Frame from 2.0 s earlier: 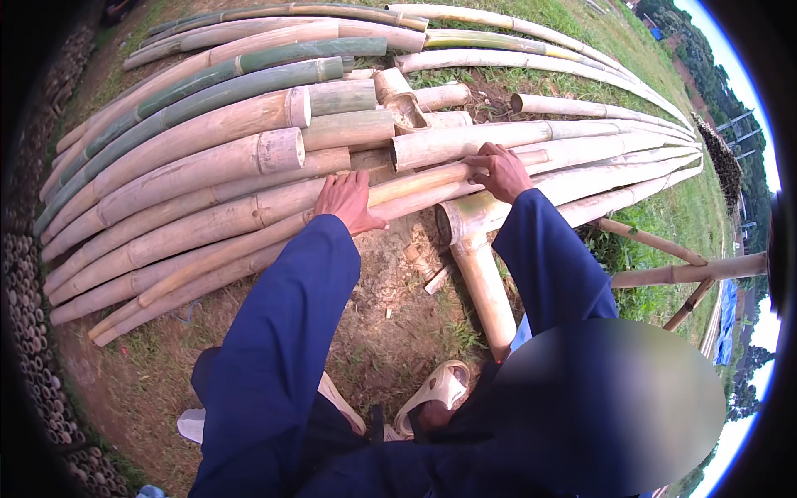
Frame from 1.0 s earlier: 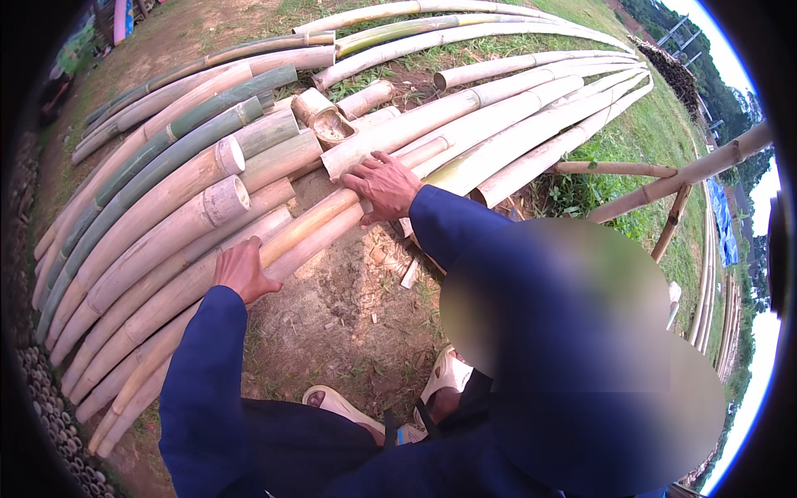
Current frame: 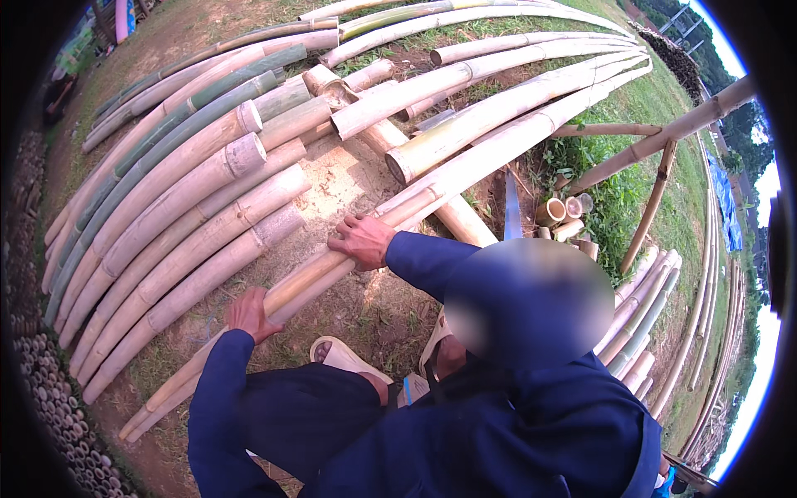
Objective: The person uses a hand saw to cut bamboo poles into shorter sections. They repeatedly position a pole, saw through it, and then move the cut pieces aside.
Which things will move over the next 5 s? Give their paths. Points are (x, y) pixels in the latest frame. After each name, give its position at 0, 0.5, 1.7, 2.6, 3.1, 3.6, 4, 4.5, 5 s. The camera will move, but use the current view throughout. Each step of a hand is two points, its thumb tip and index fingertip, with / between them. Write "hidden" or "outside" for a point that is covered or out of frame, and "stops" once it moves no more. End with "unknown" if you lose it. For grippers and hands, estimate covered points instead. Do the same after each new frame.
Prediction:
long pale bamboo pole: (442, 187) (415, 214) (440, 197) (446, 193) (434, 203) (413, 219) stops
thin split bamboo strip: (264, 306) (226, 345) (266, 310) (341, 237) (252, 314) (242, 324) (248, 323) stops
hand saw with orange handle: (513, 222) (513, 222) (513, 222) (522, 262) (627, 282) (503, 294) (468, 290) (440, 254) (434, 250)
left hand: (279, 325)/(264, 297) (295, 320)/(279, 286) (348, 283)/(310, 233) (348, 264)/(331, 232) (343, 276)/(326, 245) (324, 297)/(311, 265) (331, 293)/(310, 254) (334, 295)/(312, 266) (334, 295)/(313, 268)
right hand: (357, 262)/(336, 244) (369, 254)/(343, 244) (554, 255)/(550, 240) (492, 316)/(498, 304) (597, 343)/(603, 330) (519, 350)/(522, 335) (485, 343)/(488, 332) (463, 317)/(468, 313) (464, 315)/(468, 313)

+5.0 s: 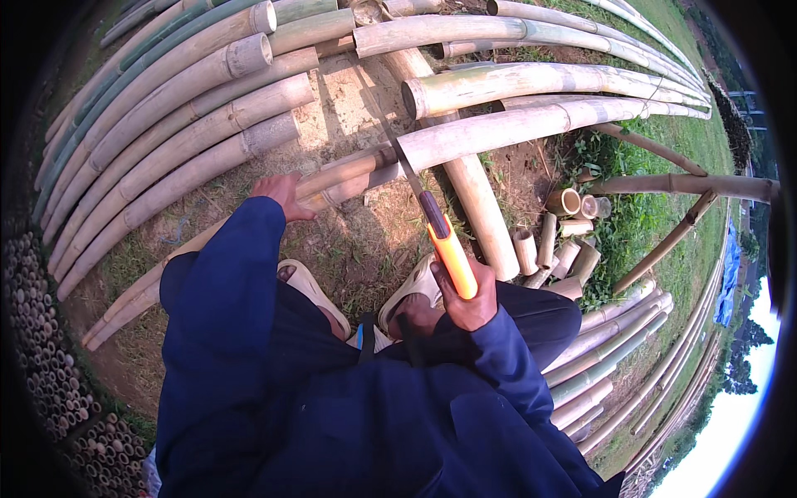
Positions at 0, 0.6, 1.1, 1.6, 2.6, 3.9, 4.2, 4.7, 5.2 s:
long pale bamboo pole: (408, 153) (401, 152) (402, 153) (398, 158) (397, 157) (402, 155) (399, 156) (384, 164) (384, 162)
thin split bamboo strip: (214, 229) (218, 230) (217, 231) (207, 214) stops
hand saw with orange handle: (423, 197) (452, 265) (442, 238) (419, 181) (447, 256) (417, 175) (413, 181) (406, 213) (422, 240)
left hand: (309, 218)/(296, 184) (308, 220)/(294, 184) (312, 218)/(297, 183) (303, 185)/(277, 156) (302, 222)/(285, 192) (306, 219)/(288, 185) (295, 223)/(280, 191) stops
right hand: (439, 278)/(445, 277) (473, 347)/(472, 327) (457, 302)/(457, 296) (435, 255)/(443, 245) (469, 332)/(469, 311) (432, 248)/(439, 235) (422, 253)/(429, 245) (427, 299)/(433, 289) (447, 321)/(449, 311)

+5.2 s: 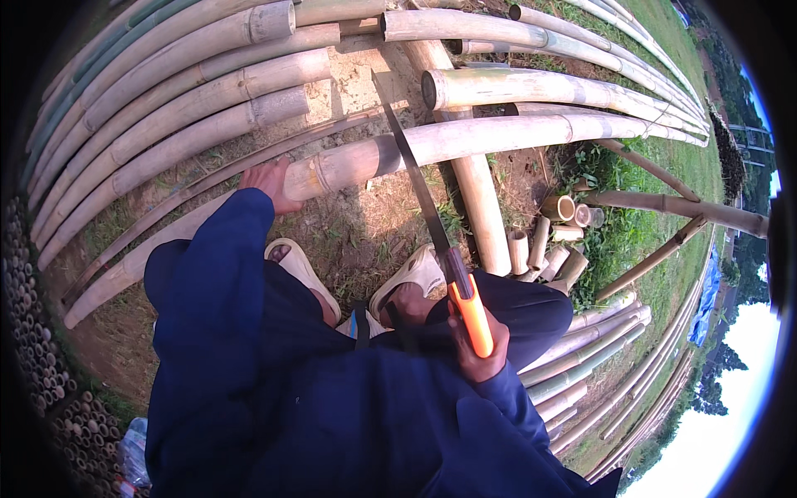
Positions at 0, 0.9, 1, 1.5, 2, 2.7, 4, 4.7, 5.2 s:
hand saw with orange handle: (436, 230) (437, 231) (447, 263) (445, 254) (437, 225) (437, 235) (429, 206) (431, 202) (424, 177)
right hand: (454, 313)/(455, 303) (454, 319)/(455, 304) (462, 343)/(463, 324) (458, 334)/(461, 311) (453, 302)/(453, 285) (455, 325)/(459, 305) (447, 295)/(449, 277) (447, 288)/(450, 270) (441, 268)/(444, 255)

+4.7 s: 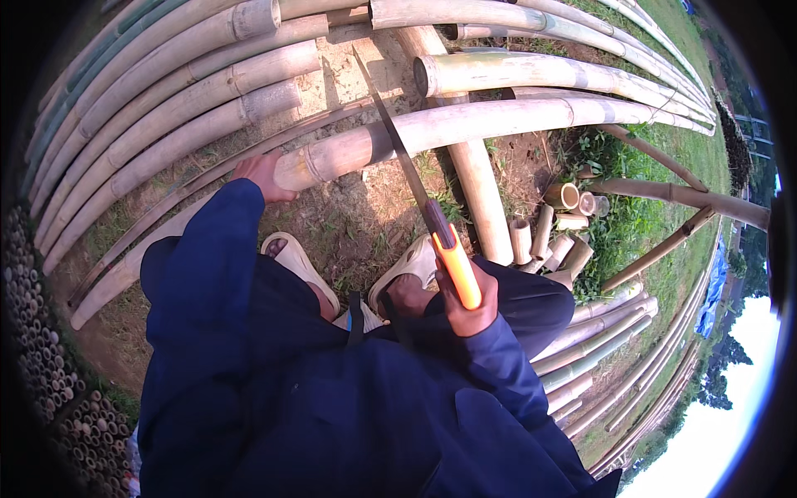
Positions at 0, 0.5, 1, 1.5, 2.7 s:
hand saw with orange handle: (418, 190) (409, 165) (405, 155) (406, 167) (426, 223)
right hand: (439, 278)/(441, 259) (432, 258)/(435, 244) (425, 254)/(429, 242) (428, 263)/(431, 249) (443, 303)/(446, 280)

